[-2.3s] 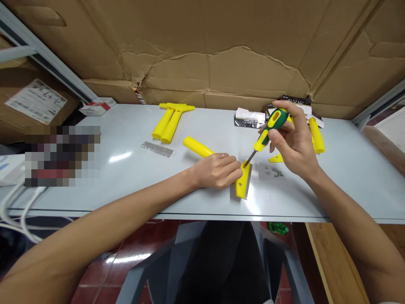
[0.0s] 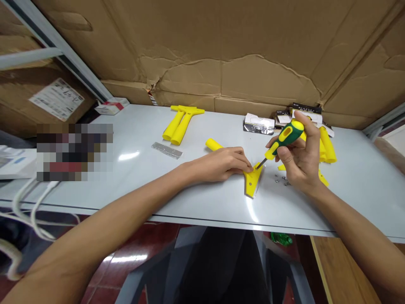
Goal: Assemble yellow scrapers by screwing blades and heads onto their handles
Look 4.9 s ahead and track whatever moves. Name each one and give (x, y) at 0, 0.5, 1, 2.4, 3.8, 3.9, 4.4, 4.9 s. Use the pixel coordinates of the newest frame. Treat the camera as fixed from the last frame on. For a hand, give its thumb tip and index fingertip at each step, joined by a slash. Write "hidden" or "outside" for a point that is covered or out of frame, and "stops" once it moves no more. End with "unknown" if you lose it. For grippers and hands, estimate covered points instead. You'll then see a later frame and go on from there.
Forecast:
yellow scraper with blade: (235, 164) (237, 163) (236, 160) (244, 169) (235, 161) (236, 161) stops
left hand: (243, 168)/(254, 176) (241, 167)/(249, 162) (238, 163)/(242, 161) (245, 172)/(242, 168) (234, 159)/(239, 162) (235, 160)/(239, 162) (236, 160)/(240, 163) (237, 162)/(240, 161)
right hand: (277, 158)/(295, 115) (274, 152)/(286, 112) (278, 176)/(295, 115) (271, 148)/(290, 111) (275, 152)/(291, 114) (275, 152)/(291, 114) (273, 157)/(283, 121) (263, 170)/(288, 121)

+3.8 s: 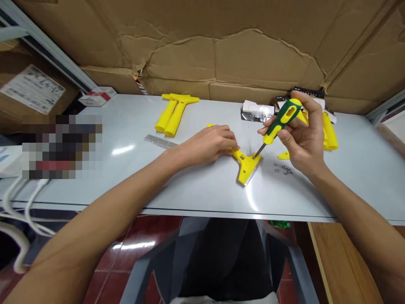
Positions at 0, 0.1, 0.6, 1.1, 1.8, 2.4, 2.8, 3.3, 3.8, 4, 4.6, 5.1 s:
right hand: (276, 139)/(294, 96) (276, 140)/(294, 96) (274, 145)/(285, 104) (263, 159)/(292, 103) (263, 140)/(292, 103) (278, 137)/(292, 92) (279, 139)/(289, 96) (274, 143)/(285, 98) (272, 144)/(285, 98) (272, 146)/(282, 99) (265, 147)/(290, 111) (272, 145)/(294, 105)

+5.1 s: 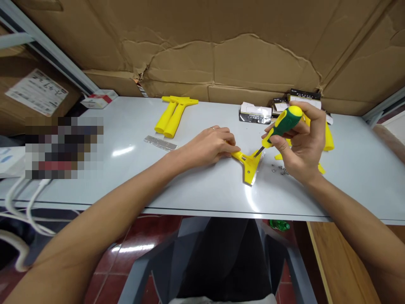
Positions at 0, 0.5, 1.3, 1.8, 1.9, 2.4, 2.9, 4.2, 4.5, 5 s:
green and yellow screwdriver: (277, 131) (272, 131) (274, 131) (270, 133) (271, 132) (272, 133) (269, 134) (264, 140) (268, 140) (279, 133)
left hand: (232, 151)/(238, 154) (229, 150)/(238, 155) (224, 145)/(234, 153) (225, 146)/(234, 154) (225, 147)/(235, 154) (225, 146)/(235, 154) (225, 146)/(237, 154) (228, 147)/(239, 155) (234, 152)/(241, 155) (227, 147)/(237, 152)
right hand: (266, 146)/(286, 108) (259, 147)/(280, 105) (271, 141)/(282, 104) (269, 141)/(280, 109) (270, 140)/(280, 109) (271, 142)/(277, 108) (270, 145)/(270, 109) (263, 153)/(274, 108) (255, 158)/(276, 112) (266, 149)/(298, 105)

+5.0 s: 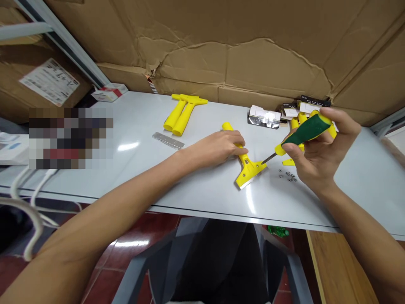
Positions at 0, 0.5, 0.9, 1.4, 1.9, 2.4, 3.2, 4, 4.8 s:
green and yellow screwdriver: (296, 139) (289, 140) (288, 138) (296, 139) (303, 132) (312, 127) (268, 161) (286, 168) (286, 168)
yellow scraper with blade: (241, 155) (241, 155) (242, 154) (242, 158) (244, 158) (246, 157) (240, 126) (244, 135) (222, 104)
left hand: (235, 148)/(244, 154) (236, 150)/(244, 155) (237, 149)/(244, 155) (242, 155)/(243, 156) (242, 156)/(246, 160) (238, 154)/(250, 158) (235, 127)/(244, 123) (238, 134)/(254, 135) (222, 111)/(224, 103)
right hand: (279, 153)/(318, 112) (273, 157)/(302, 118) (279, 154)/(298, 118) (282, 141)/(304, 116) (292, 139)/(309, 105) (299, 130)/(323, 105) (259, 150)/(265, 137) (274, 139)/(279, 144) (269, 124)/(265, 118)

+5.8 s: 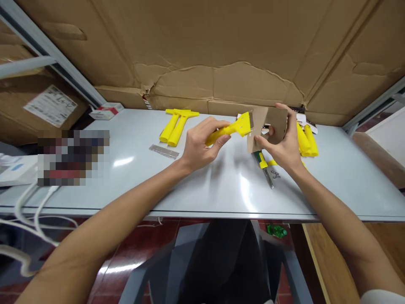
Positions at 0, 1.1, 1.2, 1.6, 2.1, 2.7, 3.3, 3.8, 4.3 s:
yellow scraper with blade: (229, 130) (208, 114) (205, 112) (212, 116) (244, 124) (241, 136) (239, 141) (330, 114) (314, 134)
black and white cardboard sleeve: (266, 128) (248, 136) (243, 133) (237, 137) (249, 126) (239, 125) (226, 125) (333, 82) (307, 112)
left hand: (230, 134)/(231, 129) (214, 115)/(214, 113) (214, 113)/(211, 112) (219, 115)/(212, 115) (221, 132)/(231, 121) (235, 141)/(224, 116) (222, 127)/(212, 125) (230, 129)/(225, 132) (228, 139)/(225, 137)
right hand: (255, 135)/(272, 106) (243, 148)/(249, 123) (252, 137)/(245, 121) (245, 143)/(246, 131) (246, 144)/(255, 136) (241, 147)/(246, 133) (241, 156)/(234, 130) (324, 105)/(334, 85) (308, 120)/(310, 115)

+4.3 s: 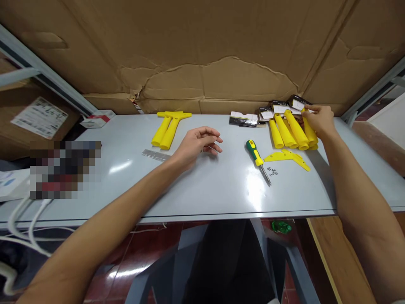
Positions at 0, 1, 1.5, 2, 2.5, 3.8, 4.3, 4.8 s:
yellow scraper with blade: (309, 127) (307, 136) stops
black and white cardboard sleeve: (300, 104) (291, 110) stops
yellow scraper handle: (172, 130) (172, 131) (178, 119) (226, 131) (214, 155) (207, 164) stops
thin metal scraper blade: hidden hidden hidden hidden (168, 157) (233, 140) (240, 141) (226, 138)
left hand: (220, 138)/(217, 137) (181, 120)/(178, 118) (187, 121)/(178, 120) (220, 140)/(214, 131) (167, 160)/(171, 154) (226, 145)/(224, 136) (231, 151)/(228, 148) (217, 127)/(214, 131)
right hand: (304, 113)/(306, 108) (312, 108)/(315, 100) (272, 122)/(262, 123) (248, 135)/(247, 131) (241, 149)/(237, 154) (238, 138)/(244, 142) (240, 138)/(249, 141) (230, 153)/(241, 153)

